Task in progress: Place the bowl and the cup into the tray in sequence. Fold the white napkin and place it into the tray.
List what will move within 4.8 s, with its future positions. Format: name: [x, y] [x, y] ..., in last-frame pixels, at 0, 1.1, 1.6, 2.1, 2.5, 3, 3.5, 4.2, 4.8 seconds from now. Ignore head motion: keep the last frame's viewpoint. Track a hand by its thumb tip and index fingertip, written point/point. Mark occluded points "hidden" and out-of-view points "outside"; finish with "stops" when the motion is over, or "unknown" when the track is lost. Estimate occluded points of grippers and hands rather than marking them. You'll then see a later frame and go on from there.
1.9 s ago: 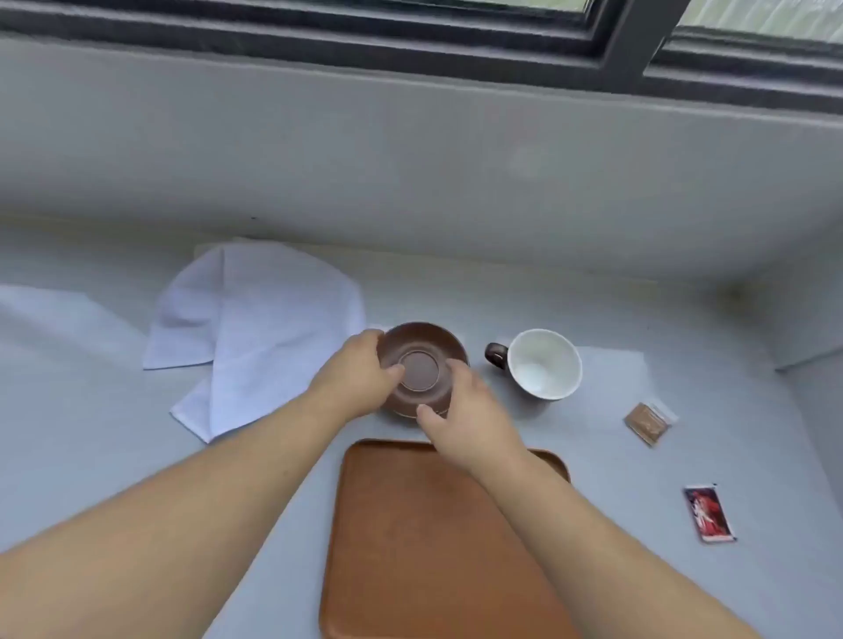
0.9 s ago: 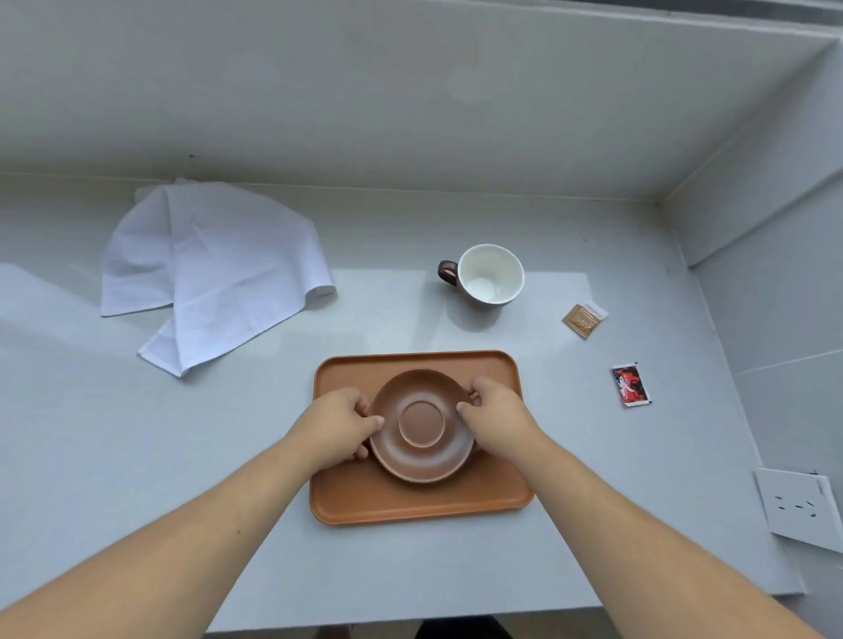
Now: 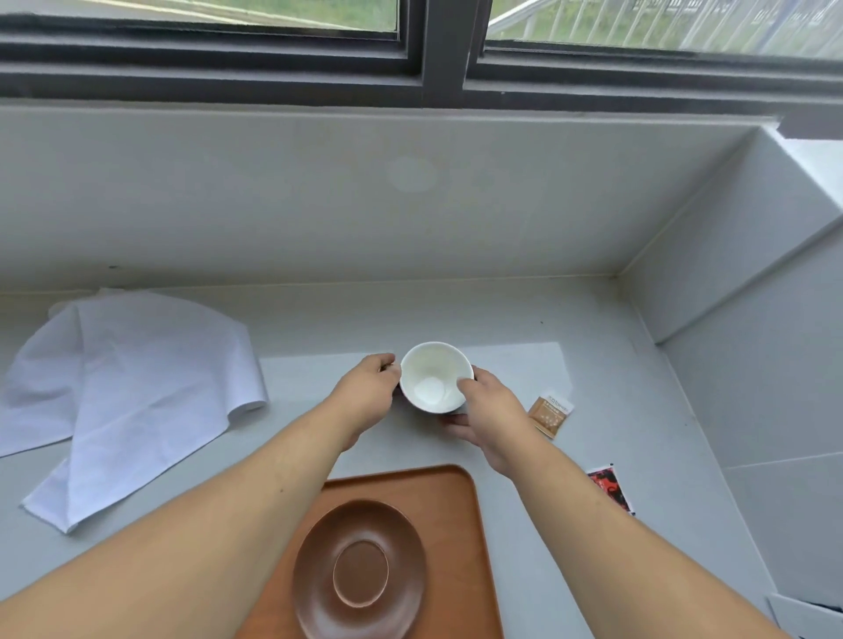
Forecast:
brown cup with white interior: [436, 378] [359, 575] stops
white cloth napkin: [132, 395] [132, 395] [132, 395] [124, 381] [23, 423] outside outside outside [33, 522]
left hand: [394, 361]/[393, 355] [294, 585]/[279, 615] [228, 534]/[214, 519] [117, 459]/[132, 451] outside outside unknown
right hand: [462, 386]/[453, 367] [396, 581]/[389, 559] [377, 525]/[384, 499] [237, 467]/[239, 426] [125, 388]/[134, 389] outside unknown

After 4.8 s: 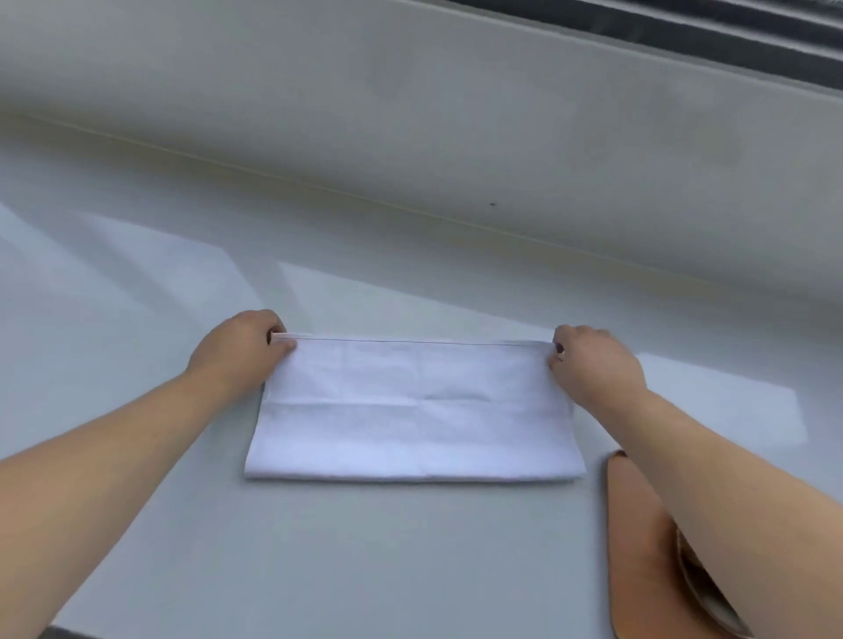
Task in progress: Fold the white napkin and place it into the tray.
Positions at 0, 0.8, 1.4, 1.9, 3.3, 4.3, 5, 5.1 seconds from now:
white cloth napkin: [416, 408] [423, 377] [421, 370] [406, 414] [522, 438] [513, 431] [527, 436] [527, 436]
left hand: [287, 341]/[273, 341] [286, 351]/[266, 372] [294, 387]/[285, 390] [273, 390]/[257, 397] [589, 468]/[576, 403] [529, 462]/[523, 417] [521, 427]/[506, 416] [518, 421]/[502, 415]
right hand: [562, 355]/[568, 354] [565, 357]/[579, 375] [557, 393]/[551, 389] [539, 388]/[553, 395] [563, 442]/[567, 423] [548, 454]/[561, 435] [550, 439]/[552, 427] [551, 437]/[551, 425]

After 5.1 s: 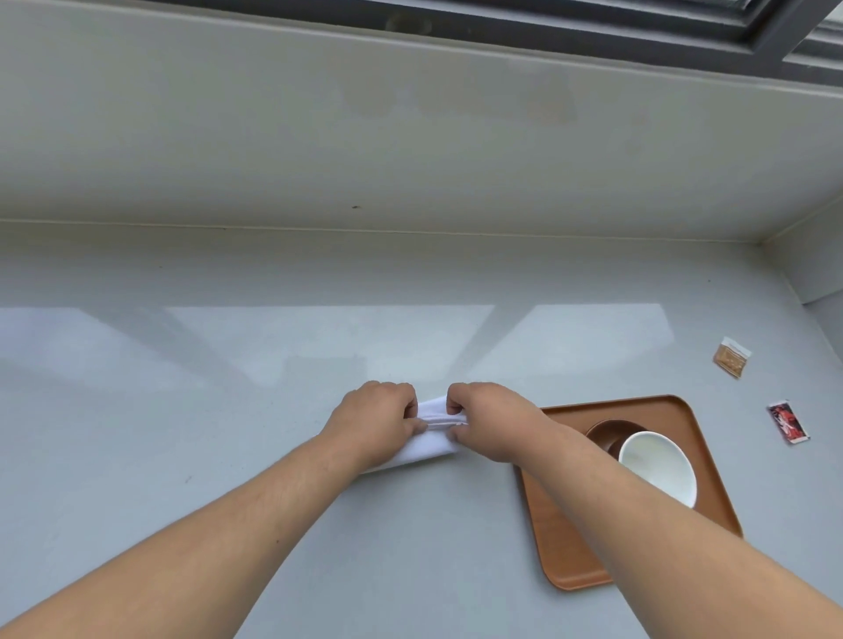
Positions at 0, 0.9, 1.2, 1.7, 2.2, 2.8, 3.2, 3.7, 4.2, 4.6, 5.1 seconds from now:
white cloth napkin: [427, 436] [422, 421] [412, 424] [463, 419] [561, 439] [539, 493] [538, 473] [542, 500] [541, 499] [562, 508] [584, 531]
left hand: [424, 419]/[407, 418] [423, 408]/[404, 408] [420, 435]/[384, 410] [502, 416]/[492, 414] [606, 478]/[596, 476] [568, 549]/[530, 577] [551, 553]/[526, 583] [562, 550]/[524, 576] [576, 577]/[529, 594] [568, 493]/[539, 517] [751, 414]/[727, 383]
right hand: [455, 424]/[454, 412] [444, 396]/[446, 390] [450, 411]/[465, 406] [483, 364]/[496, 354] [557, 379]/[569, 374] [538, 423]/[555, 398] [573, 550]/[590, 554] [535, 435]/[551, 446] [543, 427]/[553, 443] [589, 464]/[585, 467] [817, 430]/[803, 402]

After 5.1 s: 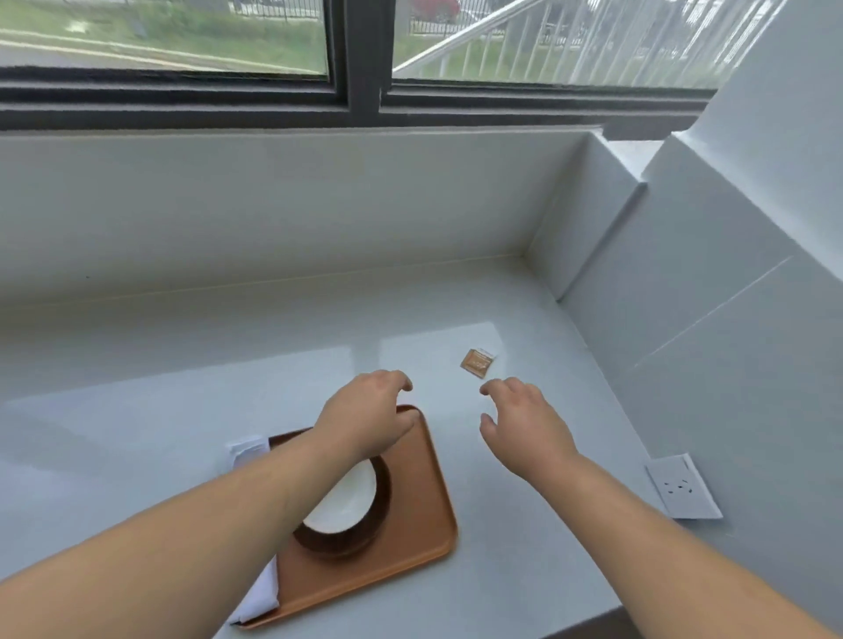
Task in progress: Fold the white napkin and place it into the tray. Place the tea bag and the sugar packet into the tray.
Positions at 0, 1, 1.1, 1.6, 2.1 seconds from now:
tan sugar packet: [478, 362] [461, 367] [435, 381] [377, 431] [379, 434]
red tea bag packet: [520, 401] [509, 384] [482, 383] [403, 423] [405, 430]
left hand: [414, 409]/[409, 383] [462, 354]/[455, 361] [436, 369]/[429, 370] [378, 430]/[363, 418] [384, 428]/[361, 413]
right hand: [486, 413]/[484, 389] [516, 382]/[511, 384] [492, 380]/[486, 381] [408, 414]/[405, 405] [402, 432]/[417, 402]

